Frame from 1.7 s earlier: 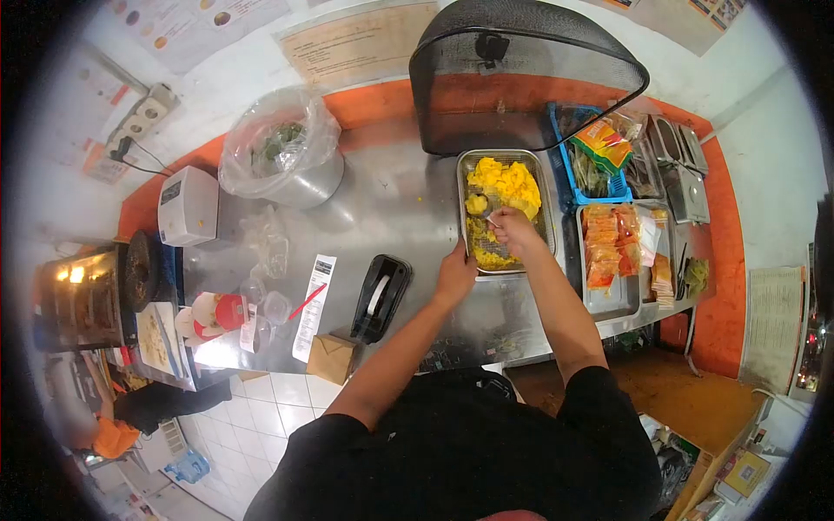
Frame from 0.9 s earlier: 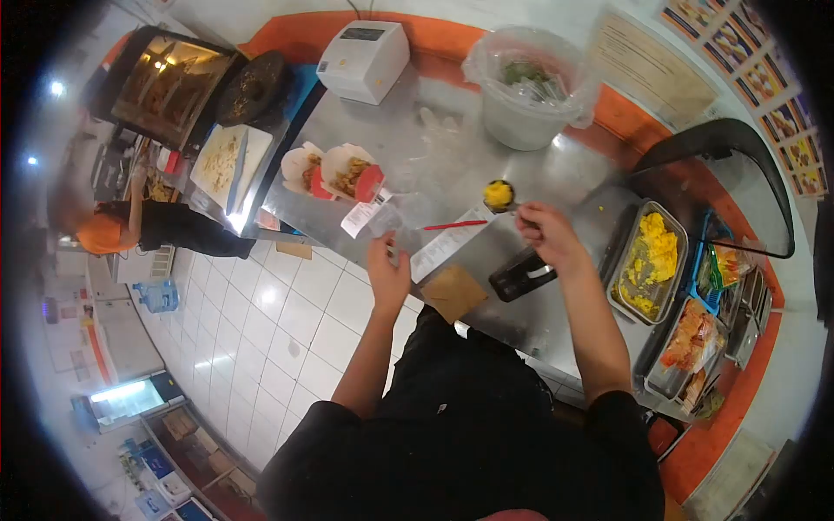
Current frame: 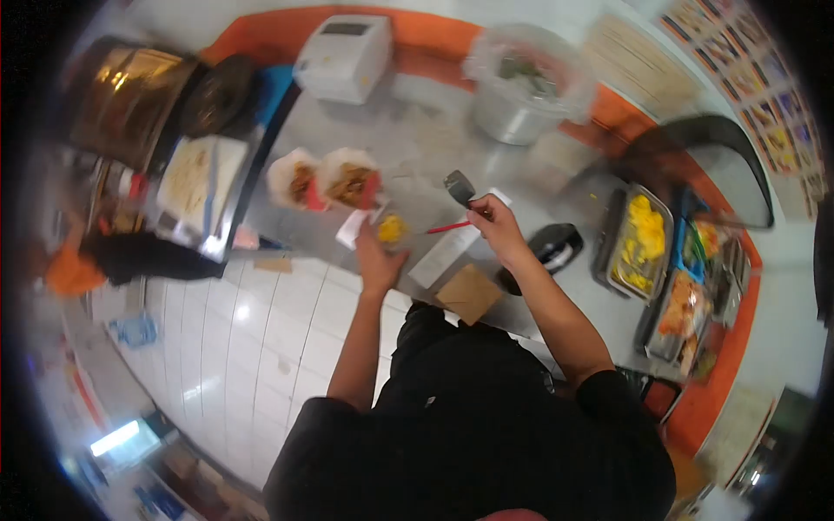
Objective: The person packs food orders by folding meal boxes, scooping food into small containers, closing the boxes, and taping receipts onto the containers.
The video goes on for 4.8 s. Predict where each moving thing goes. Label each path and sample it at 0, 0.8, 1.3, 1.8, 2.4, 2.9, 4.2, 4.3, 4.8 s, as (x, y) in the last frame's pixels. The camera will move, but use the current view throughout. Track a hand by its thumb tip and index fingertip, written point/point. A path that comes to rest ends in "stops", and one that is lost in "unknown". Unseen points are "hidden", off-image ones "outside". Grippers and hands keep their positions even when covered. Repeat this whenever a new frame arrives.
metal serving spoon: (464, 194) (646, 232) (641, 230) (640, 234) (650, 232) (632, 223) (534, 198) (483, 189) (400, 183)
left hand: (402, 252)/(368, 219) (519, 265)/(509, 226) (519, 268)/(509, 230) (518, 270)/(513, 232) (515, 271)/(510, 235) (620, 279)/(616, 253) (515, 297)/(518, 284) (473, 294)/(475, 281) (352, 285)/(353, 275)
right hand: (465, 216)/(468, 211) (639, 243)/(643, 240) (642, 239)/(639, 240) (636, 240)/(635, 244) (649, 239)/(647, 244) (632, 235)/(630, 234) (553, 201)/(555, 206) (501, 190)/(502, 196) (413, 193)/(416, 186)

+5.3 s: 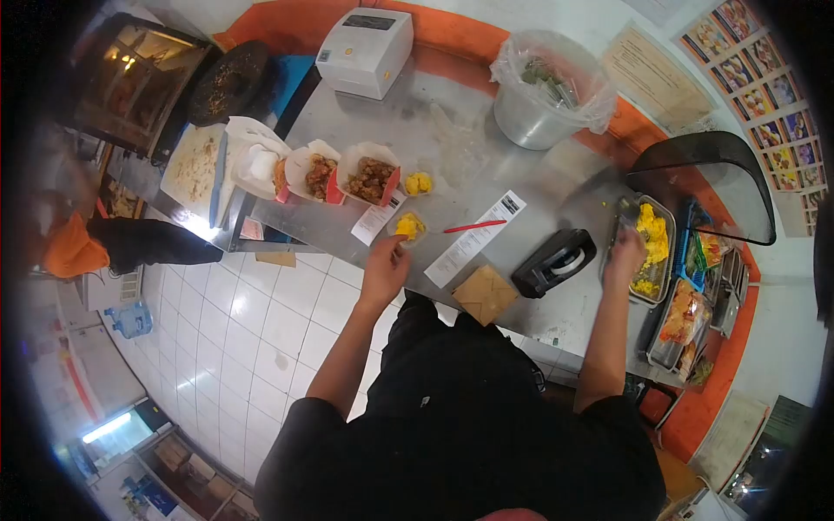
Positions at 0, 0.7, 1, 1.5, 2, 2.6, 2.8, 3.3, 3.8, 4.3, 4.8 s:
metal serving spoon: (627, 218) (645, 250) (643, 257) stops
clear plastic lid: hidden hidden hidden (458, 216) (432, 233) (408, 220) (410, 221) (414, 225) (408, 222) stops
clear plastic lid: hidden hidden hidden hidden (447, 231) (470, 212) (467, 210) (426, 176) (416, 180) (426, 181) (437, 181)
left hand: (407, 254)/(404, 238) (445, 218)/(443, 204) (458, 219)/(449, 198) (467, 228)/(455, 202) (426, 245)/(421, 221) (420, 239)/(404, 209) (424, 239)/(405, 208) (425, 235)/(411, 205) (420, 233)/(400, 205) (417, 212)/(402, 188) (428, 193)/(420, 175)
right hand: (629, 229)/(628, 227) (641, 264)/(646, 260) (604, 243)/(612, 233) (477, 247)/(476, 222) (448, 248)/(440, 212) (469, 217)/(471, 192) (462, 218)/(465, 194) (435, 184)/(433, 161) (410, 183)/(414, 154) (422, 186)/(420, 164) (426, 188)/(423, 163)

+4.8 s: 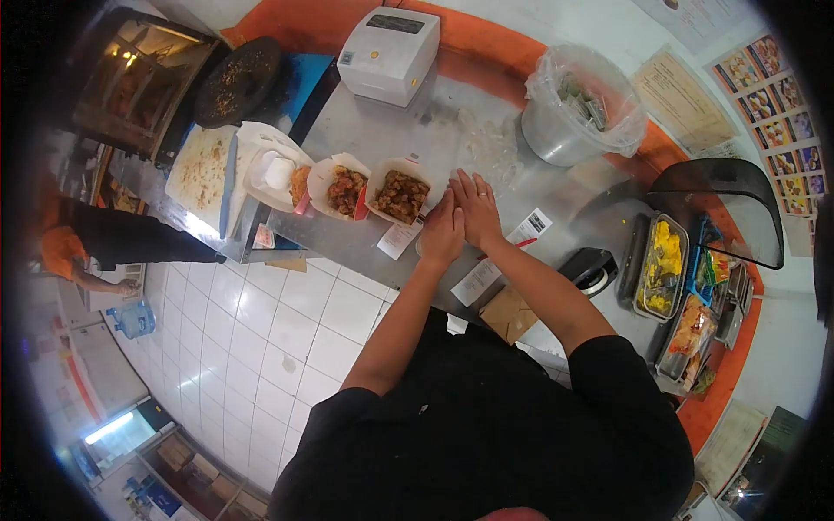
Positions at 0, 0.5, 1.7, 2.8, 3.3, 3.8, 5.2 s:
red paper meal box: (399, 193) (399, 193) (411, 199) (429, 197) (430, 196) (413, 246) (395, 255)
left hand: (460, 212)/(451, 192) (405, 262)/(394, 237) (390, 233)/(392, 202) (411, 204)/(416, 188) (419, 204)/(436, 177) (397, 245)/(397, 217) (385, 258)/(389, 249)
right hand: (456, 206)/(454, 179) (439, 199)/(442, 161) (422, 228)/(418, 206) (418, 227)/(427, 212) (442, 220)/(442, 202) (415, 255)/(415, 233) (396, 271)/(402, 259)

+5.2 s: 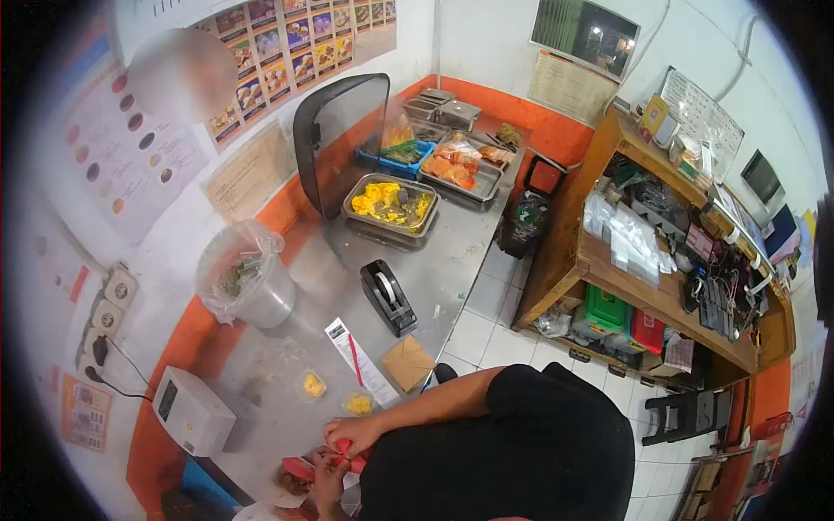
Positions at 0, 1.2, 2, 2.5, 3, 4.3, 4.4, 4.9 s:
left hand: (348, 464)/(342, 459) (330, 455)/(323, 454) (342, 455)/(324, 451) (338, 453)/(324, 450) (336, 456)/(325, 451) (368, 462)/(318, 455) (365, 467)/(312, 462) (370, 473)/(328, 460)
right hand: (353, 458)/(344, 452) (333, 450)/(328, 443) (335, 443)/(326, 435) (335, 445)/(327, 436) (340, 446)/(331, 437) (424, 319)/(423, 316) (429, 319)/(430, 318) (340, 454)/(333, 443)

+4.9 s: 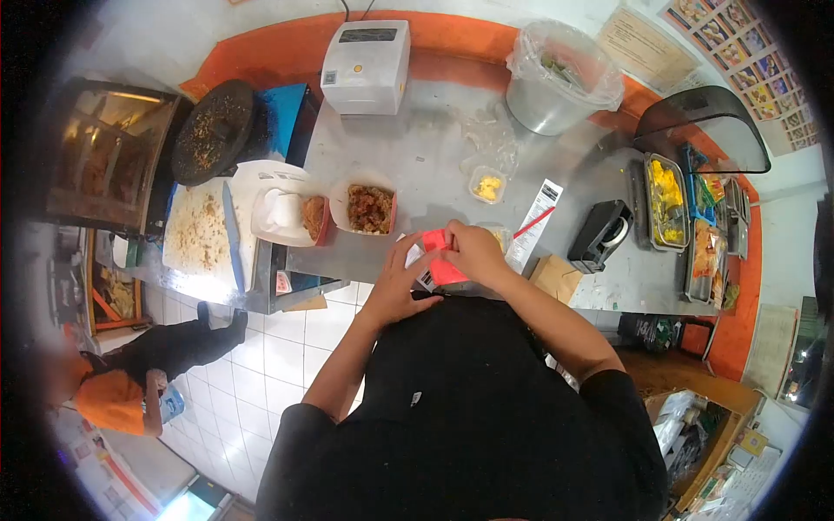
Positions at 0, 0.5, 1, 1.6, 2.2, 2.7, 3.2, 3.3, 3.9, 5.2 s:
red paper meal box: (366, 207) (366, 207) (370, 207) (377, 209) (385, 219) (392, 230) (391, 228) (391, 228) (388, 225) (387, 220)
left hand: (436, 298)/(439, 248) (436, 290)/(431, 258) (356, 241)/(348, 222) (362, 222)/(356, 207) (366, 223)/(363, 206) (374, 232)/(374, 223) (372, 223)/(372, 223) (374, 220)/(373, 220) (368, 209)/(361, 205) (368, 225)/(347, 209)
right hand: (441, 254)/(452, 242) (470, 249)/(480, 236) (384, 206)/(382, 171) (396, 217)/(379, 198) (386, 218)/(372, 199) (385, 224)/(376, 204) (384, 224)/(380, 203) (384, 226)/(381, 204) (376, 202)/(379, 191) (608, 252)/(613, 257)

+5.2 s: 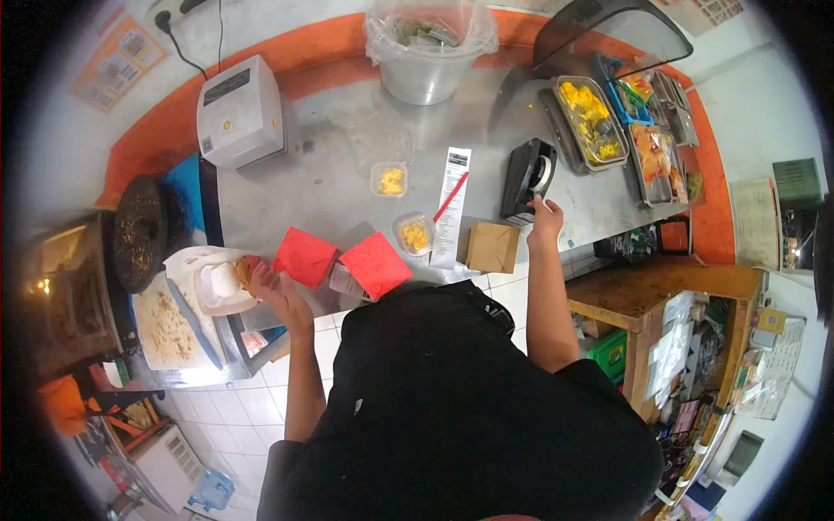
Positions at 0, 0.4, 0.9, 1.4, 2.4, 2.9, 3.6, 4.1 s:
small clear plastic container: (414, 236) (414, 236) (414, 236) (412, 231) (408, 222) stops
clear plastic lid: (414, 234) (414, 234) (414, 234) (412, 230) (408, 221) stops
red paper meal box: (375, 264) (375, 264) (375, 264) (375, 264) (375, 264) (375, 264) (370, 263) (338, 222)
short white receipt: (345, 281) (345, 281) (345, 281) (345, 281) (345, 281) (345, 281) (325, 304) (306, 260)
left hand: (284, 273)/(262, 265) (283, 273)/(262, 266) (272, 277)/(254, 271) (298, 279)/(286, 264) (377, 212)/(373, 198) (296, 236)/(284, 225) (326, 305)/(322, 301) (297, 260)/(290, 261)
right hand: (539, 195)/(549, 197) (527, 220)/(528, 221) (413, 221)/(410, 212) (295, 257)/(286, 239) (407, 240)/(406, 202) (410, 206)/(415, 200) (375, 295)/(362, 233) (348, 249)/(340, 186)

